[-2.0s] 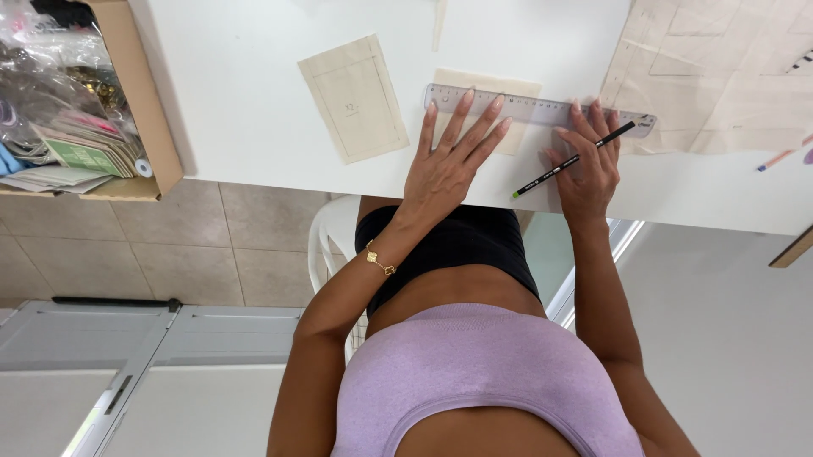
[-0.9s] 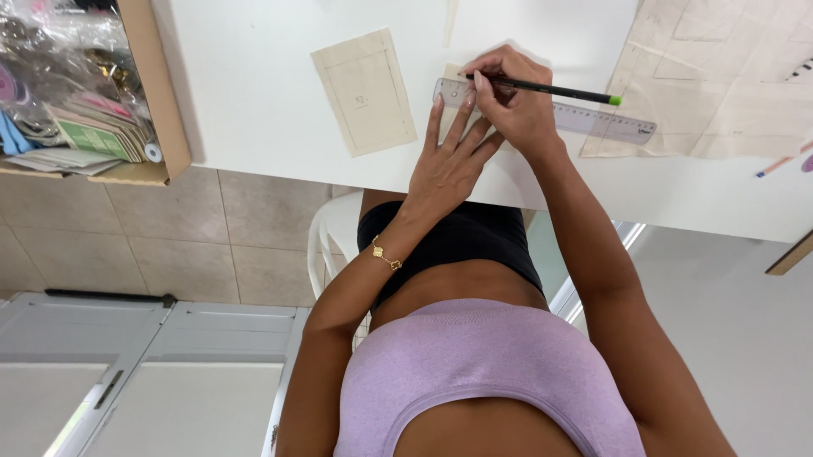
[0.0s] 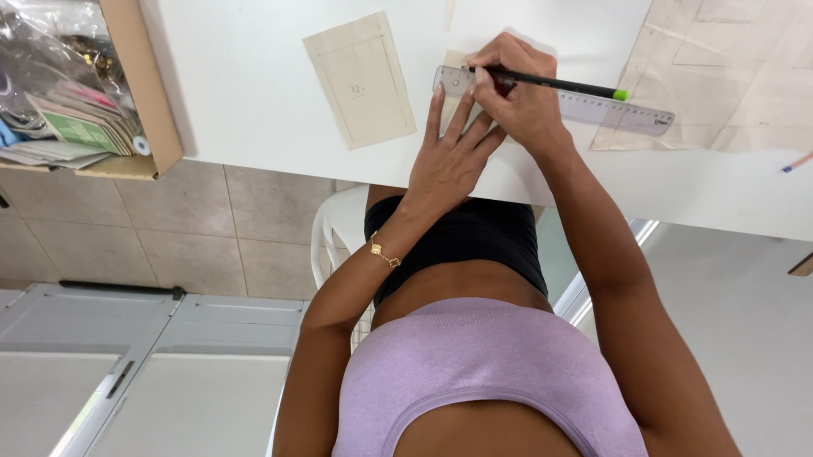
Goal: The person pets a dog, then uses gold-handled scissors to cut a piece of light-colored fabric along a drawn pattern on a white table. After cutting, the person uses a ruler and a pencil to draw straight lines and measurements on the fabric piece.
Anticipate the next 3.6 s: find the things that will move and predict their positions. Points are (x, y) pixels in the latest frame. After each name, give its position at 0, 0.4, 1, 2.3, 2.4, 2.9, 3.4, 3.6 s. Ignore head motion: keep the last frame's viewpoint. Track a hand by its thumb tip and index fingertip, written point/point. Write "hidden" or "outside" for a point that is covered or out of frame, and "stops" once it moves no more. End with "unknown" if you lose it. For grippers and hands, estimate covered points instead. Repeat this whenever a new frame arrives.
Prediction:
clear plastic ruler: (554, 102) (553, 104) (561, 100) (542, 136) stops
black pencil with green end: (547, 81) (609, 136) (589, 155) (571, 177) (593, 190) (524, 110) (523, 124) (525, 119)
left hand: (480, 136)/(507, 119) (474, 129)/(520, 109) (500, 186)/(509, 145) (472, 190)/(468, 144) (468, 192)/(468, 143) (464, 192)/(464, 137) stops
right hand: (483, 62)/(476, 65) (609, 77)/(595, 58) (598, 109)/(587, 115) (548, 152)/(553, 141) (557, 150)/(561, 125) (459, 110)/(459, 109) (474, 112)/(468, 114) (475, 110)/(469, 112)

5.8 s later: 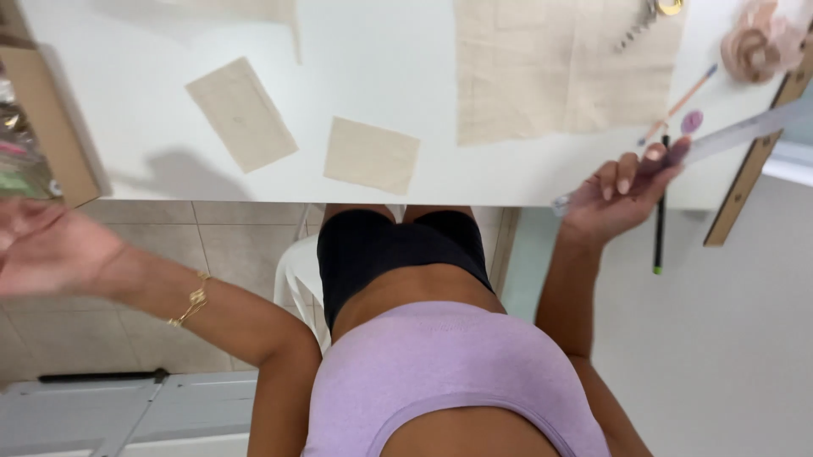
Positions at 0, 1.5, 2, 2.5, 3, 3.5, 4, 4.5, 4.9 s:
clear plastic ruler: (686, 155) (520, 191) (441, 181) (421, 172) stops
black pencil with green end: (662, 201) (557, 236) (486, 205) (463, 197) (462, 197) (463, 198) (468, 161) (453, 157) (434, 157)
small beige fabric rectangle: (372, 156) (370, 123) (378, 133) (373, 126) stops
right hand: (678, 168)/(688, 133) (532, 212)/(534, 198) (456, 182)/(453, 180) (433, 180)/(432, 175) (434, 174)/(429, 173) (437, 175)/(428, 175) (424, 160)/(417, 153) (412, 157)/(409, 157) (393, 159)/(391, 160)

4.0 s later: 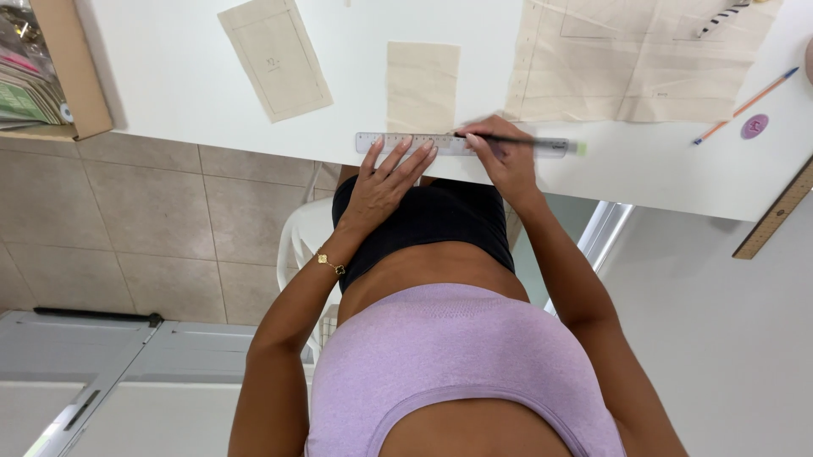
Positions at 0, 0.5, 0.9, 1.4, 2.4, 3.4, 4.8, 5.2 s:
clear plastic ruler: (461, 145) (461, 145) (461, 145) (460, 143) (458, 158) (546, 99) (553, 139) (550, 133)
black pencil with green end: (518, 141) (503, 135) (483, 132) (455, 127) (515, 172) (557, 173) (558, 171) (576, 163)
small beige fabric rectangle: (422, 93) (422, 93) (422, 93) (422, 93) (422, 93) (419, 107) stops
left hand: (419, 172)/(438, 152) (419, 173)/(439, 152) (419, 172)/(438, 153) (418, 171)/(437, 152) (409, 172)/(431, 154) (423, 138)/(434, 128) (441, 156)/(460, 125) (444, 154)/(462, 120)
right hand: (472, 134)/(464, 126) (459, 129)/(454, 130) (439, 129)/(436, 130) (417, 129)/(413, 130) (488, 145)/(475, 140) (536, 144)/(558, 142) (542, 149)/(546, 144) (549, 143)/(552, 125)

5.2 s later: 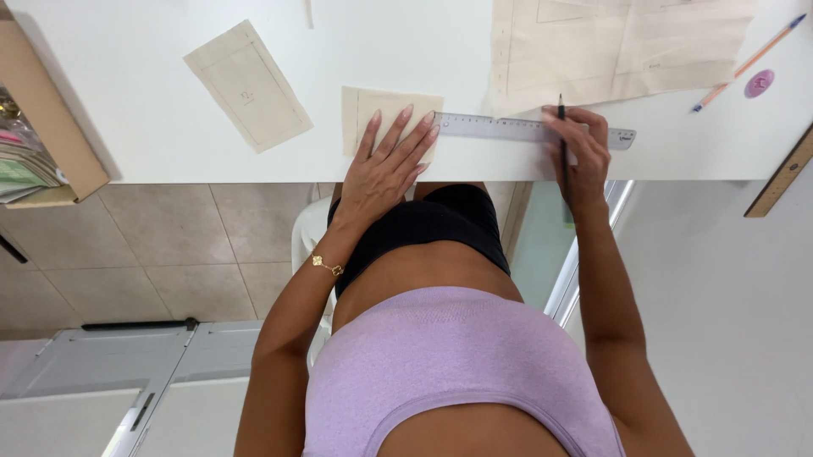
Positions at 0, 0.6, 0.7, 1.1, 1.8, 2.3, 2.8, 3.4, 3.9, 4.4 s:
clear plastic ruler: (533, 131) (532, 123) (530, 123) (530, 129) (528, 140) (523, 153) (529, 157) (530, 161) (531, 156) (534, 155)
black pencil with green end: (564, 157) (510, 124) (508, 128) (508, 130) (508, 186) (502, 201) (506, 202) (528, 193) (499, 144) (499, 143)
right hand: (534, 140)/(536, 120) (454, 104)/(451, 104) (456, 109)/(450, 111) (458, 111)/(450, 111) (500, 160)/(499, 139) (486, 175)/(486, 155) (492, 171)/(492, 154) (512, 160)/(515, 132) (456, 132)/(445, 137) (456, 130)/(445, 133)

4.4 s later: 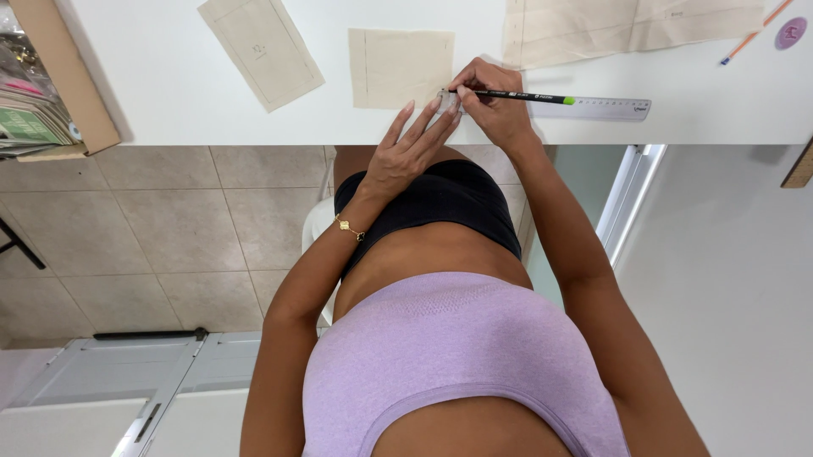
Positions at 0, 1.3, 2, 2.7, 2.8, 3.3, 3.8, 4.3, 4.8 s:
clear plastic ruler: (545, 105) (479, 82) (474, 73) stops
black pencil with green end: (508, 95) (493, 124) (494, 126) (523, 139) (549, 118) (528, 60) (494, 41) (479, 32) (536, 66)
small beige fabric rectangle: (401, 70) (428, 78) (426, 66) stops
left hand: (438, 133)/(459, 116) (429, 118)/(430, 78) (443, 101)/(453, 61) (440, 102)/(452, 63) (440, 103)/(452, 65) (428, 100)/(448, 66) stops
right hand: (462, 82)/(452, 88) (492, 104)/(492, 95) (493, 94)/(486, 91) (503, 113)/(508, 71) (525, 85)/(511, 53) (497, 37)/(480, 48) (466, 22)/(451, 31) (449, 15)/(436, 24) (503, 44)/(489, 58)

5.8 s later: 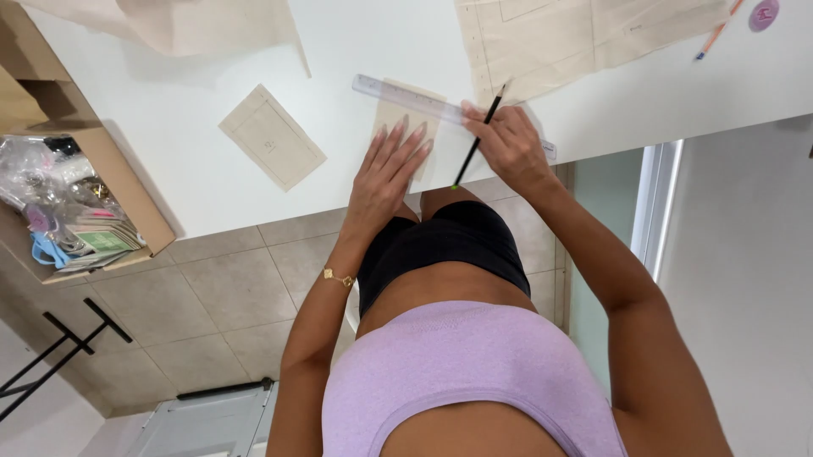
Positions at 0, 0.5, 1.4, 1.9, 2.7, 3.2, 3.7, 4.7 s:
clear plastic ruler: (455, 116) (524, 141) (514, 144) (518, 143) (519, 141) (516, 143) (506, 143) (505, 135)
black pencil with green end: (481, 135) (545, 163) (559, 152) (503, 104) (492, 126) (509, 168) (504, 185) (515, 176)
small beige fabric rectangle: (406, 129) (401, 136) (398, 134) (401, 133) (402, 131) (402, 133) (393, 116) (391, 102)
left hand: (407, 159)/(427, 141) (422, 159)/(430, 131) (431, 163)/(443, 133) (426, 158)/(441, 130) (424, 155)/(441, 129) (430, 160)/(443, 131) (385, 121)/(411, 90) (448, 186)/(433, 142)
right hand: (480, 126)/(470, 120) (537, 153)/(528, 151) (529, 147)/(529, 133) (456, 90)/(463, 96) (452, 107)/(445, 108) (492, 135)/(479, 118) (481, 157)/(474, 147) (489, 156)/(476, 151)

